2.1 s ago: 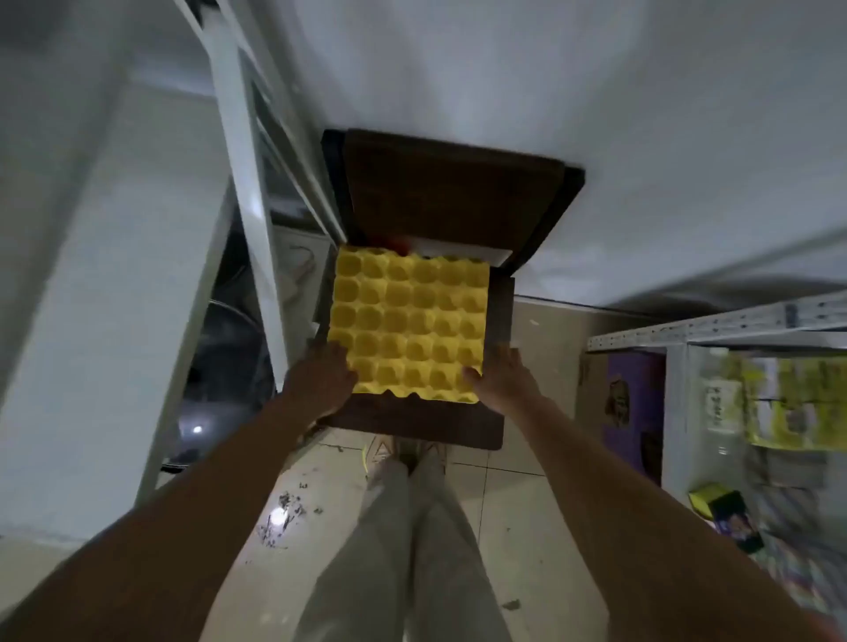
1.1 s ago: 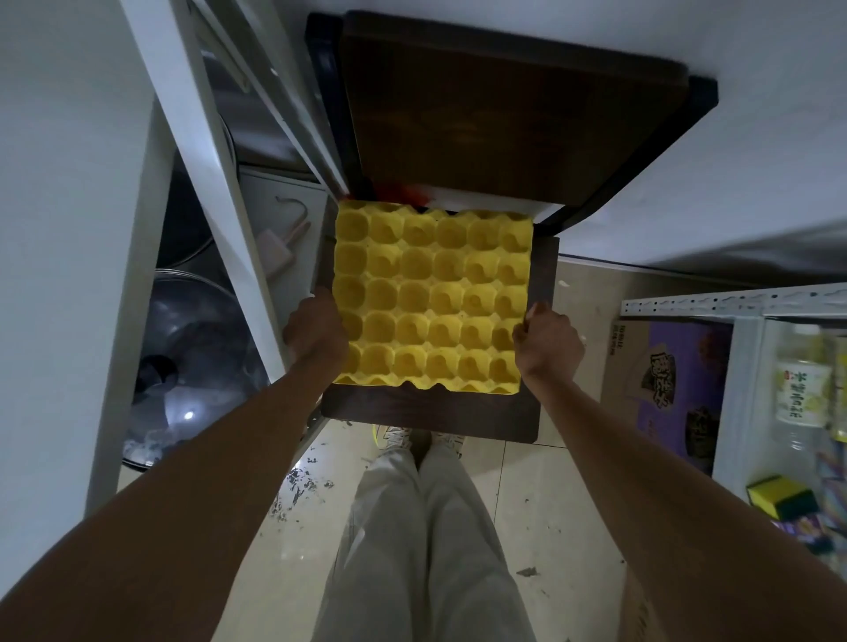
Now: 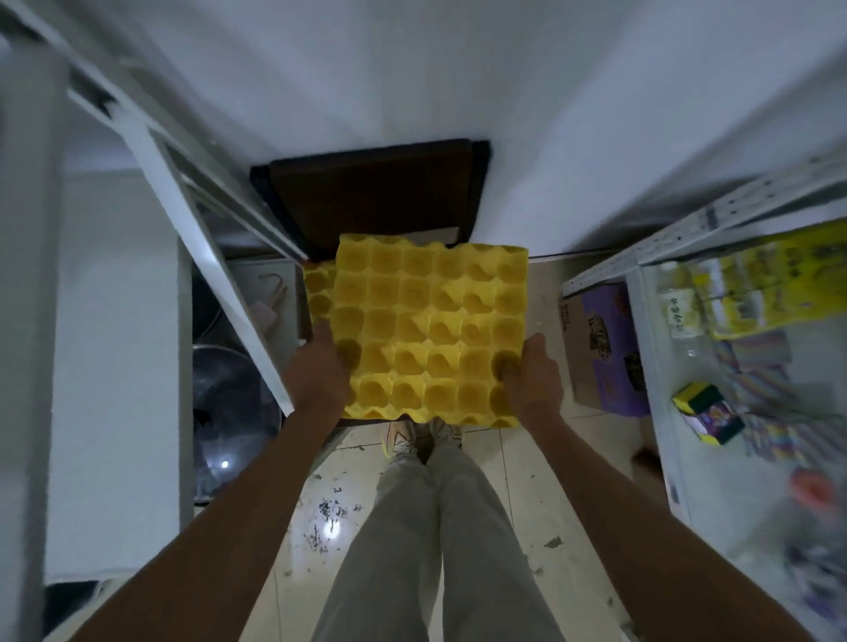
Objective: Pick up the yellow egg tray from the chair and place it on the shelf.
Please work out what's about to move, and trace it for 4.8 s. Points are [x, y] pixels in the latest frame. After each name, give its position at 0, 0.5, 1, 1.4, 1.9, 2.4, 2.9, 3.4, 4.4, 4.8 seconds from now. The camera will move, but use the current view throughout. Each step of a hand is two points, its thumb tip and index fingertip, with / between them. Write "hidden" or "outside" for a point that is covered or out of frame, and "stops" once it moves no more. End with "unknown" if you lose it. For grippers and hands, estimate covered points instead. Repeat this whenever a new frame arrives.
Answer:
yellow egg tray: [429, 330] [648, 418] outside outside outside outside outside outside stops
yellow egg tray: [318, 291] [318, 291] [318, 291] [318, 291] [318, 291] [318, 291] [318, 291] [318, 291] [318, 291] [388, 316]
left hand: [338, 348]/[326, 334] [519, 363]/[516, 352] outside outside outside outside outside [623, 535]/[599, 462] [342, 419]/[334, 407] [319, 360]/[314, 361]
right hand: [512, 362]/[524, 356] [756, 541]/[780, 536] outside outside outside outside outside [754, 552]/[758, 495] [468, 376]/[471, 359] [460, 326]/[466, 317]

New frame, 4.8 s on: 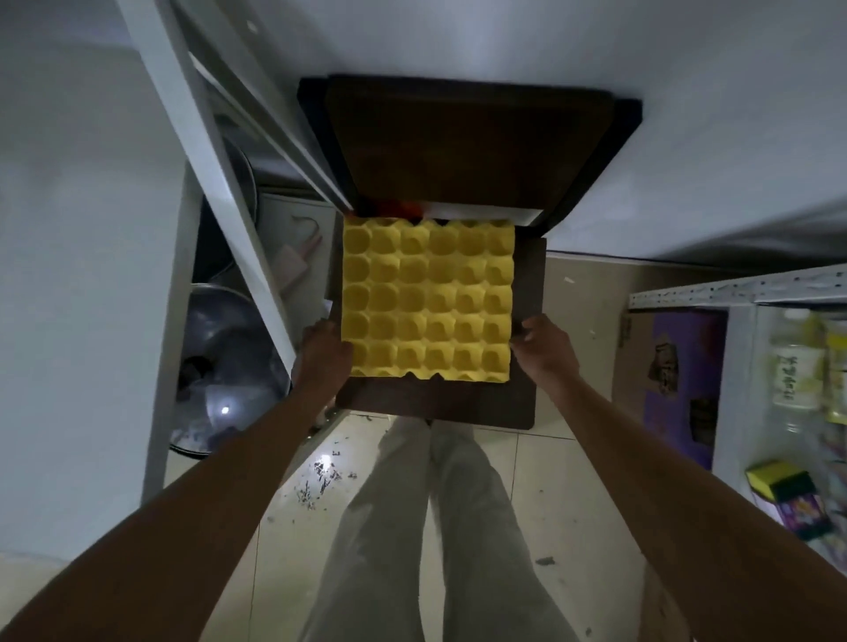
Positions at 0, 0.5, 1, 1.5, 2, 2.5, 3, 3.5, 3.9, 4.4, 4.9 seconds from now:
yellow egg tray: [427, 299] [429, 300] [431, 306] [428, 314] [460, 319] [619, 469] outside outside outside outside outside
left hand: [341, 341]/[335, 338] [346, 334]/[338, 329] [335, 331]/[336, 331] [331, 340]/[326, 337] [364, 337]/[361, 336] [564, 442]/[546, 451] outside outside outside outside outside
right hand: [513, 335]/[522, 324] [509, 326]/[511, 322] [512, 328]/[517, 327] [518, 335]/[523, 332] [563, 376]/[571, 373] outside outside outside outside outside outside

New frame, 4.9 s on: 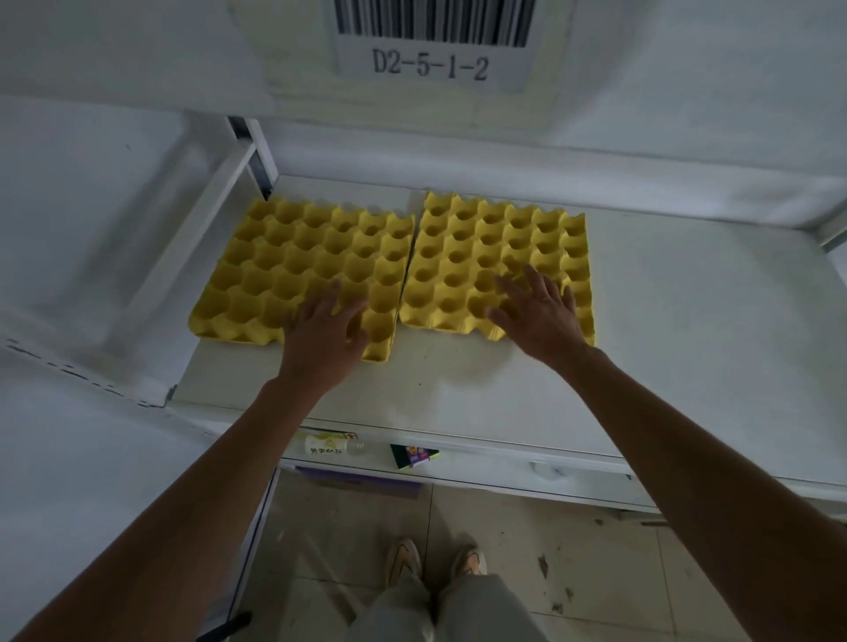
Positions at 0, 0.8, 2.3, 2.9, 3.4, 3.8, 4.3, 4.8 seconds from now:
yellow egg tray: [498, 267] [493, 235] hidden hidden hidden hidden hidden hidden
left hand: [364, 333]/[362, 302] [367, 330]/[362, 299] outside outside outside outside outside outside
right hand: [489, 309]/[500, 277] [488, 266]/[488, 244] outside outside outside outside outside outside

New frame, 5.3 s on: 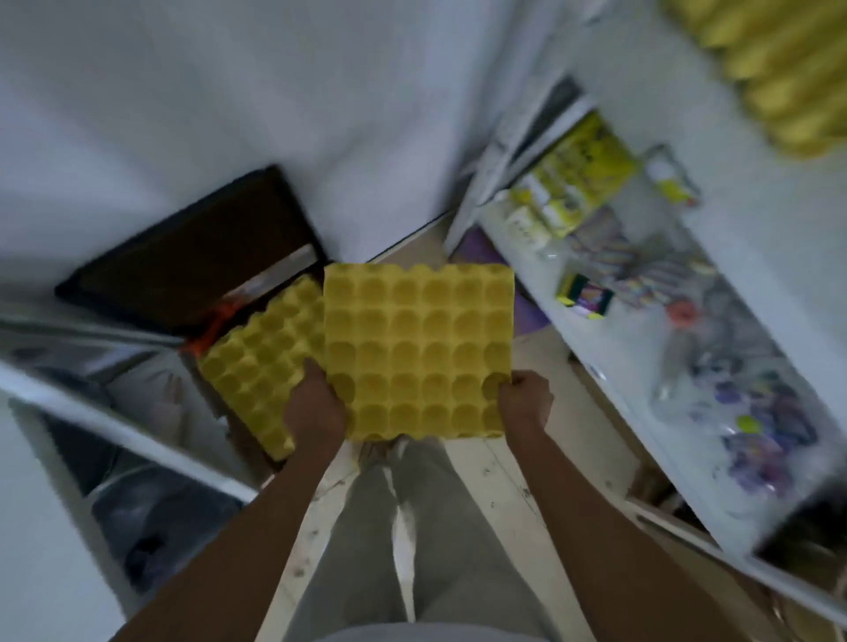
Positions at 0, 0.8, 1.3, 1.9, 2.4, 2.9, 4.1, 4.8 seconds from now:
yellow egg tray: [418, 351] [819, 411] outside [846, 295] outside outside stops
yellow egg tray: [265, 364] [265, 364] [265, 364] [265, 364] [265, 364] [265, 364] [265, 364] [288, 352]
left hand: [330, 383]/[316, 370] [726, 323]/[728, 319] [811, 210]/[809, 200] [809, 204]/[835, 151] outside [584, 545]/[528, 486] [296, 465]/[286, 461] [265, 420]/[246, 418]
right hand: [508, 387]/[503, 377] outside outside outside outside [758, 509]/[758, 425] [395, 365]/[398, 364] [361, 330]/[370, 327]

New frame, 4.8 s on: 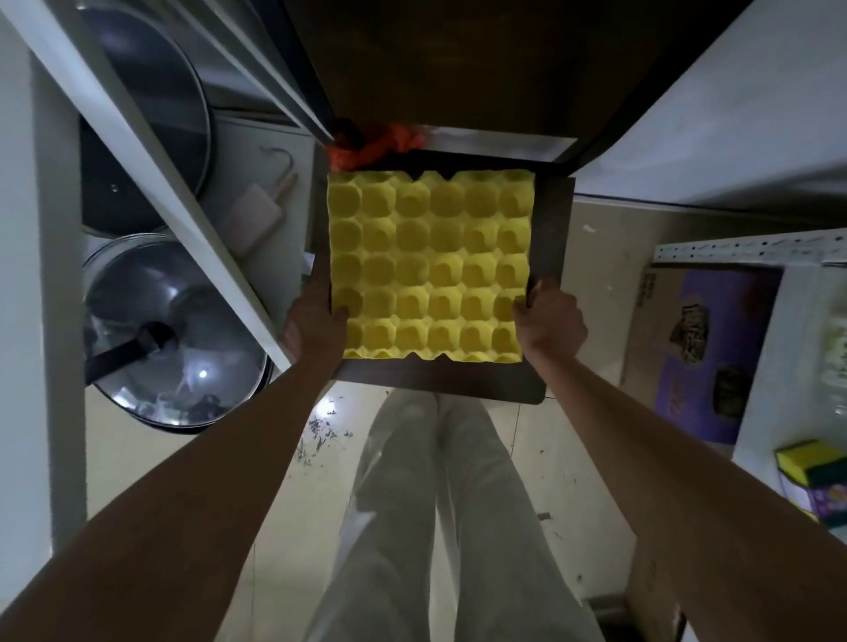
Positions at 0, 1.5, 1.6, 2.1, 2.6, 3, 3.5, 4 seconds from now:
yellow egg tray: [430, 265] outside outside outside outside outside outside outside
left hand: [343, 310]/[324, 288] [561, 579]/[535, 562] outside outside outside outside outside outside
right hand: [524, 296]/[535, 301] outside outside outside outside outside outside outside

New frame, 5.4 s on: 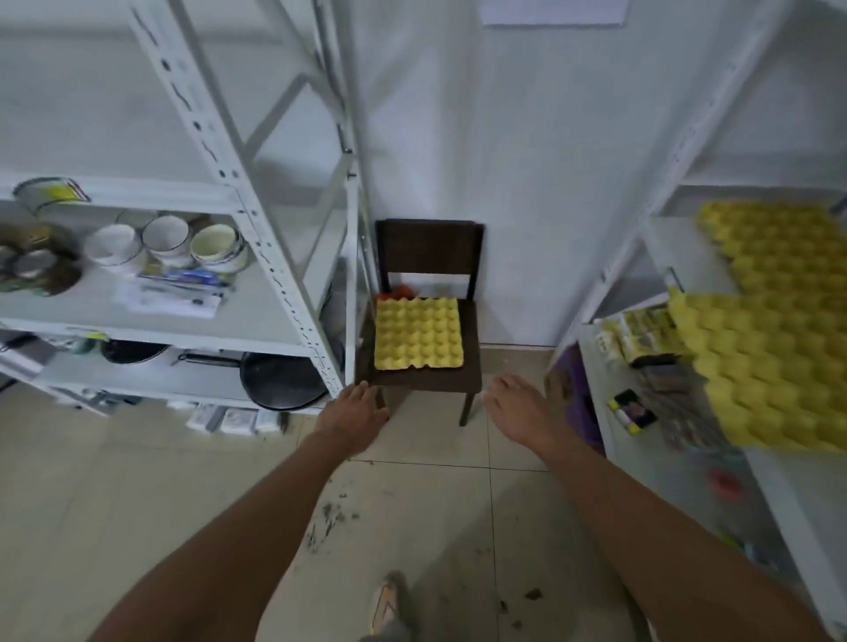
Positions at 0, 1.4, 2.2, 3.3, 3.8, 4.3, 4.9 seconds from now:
yellow egg tray: [418, 332] [418, 322] [470, 328] [725, 585] outside outside outside
left hand: [384, 406]/[373, 385] [382, 336]/[375, 333] [423, 323]/[425, 324] [667, 438]/[663, 445] [818, 435]/[815, 434] [821, 456]/[817, 448] [816, 453]/[837, 441]
right hand: [487, 390]/[495, 387] [457, 332]/[459, 338] [509, 359]/[507, 363] outside outside outside outside

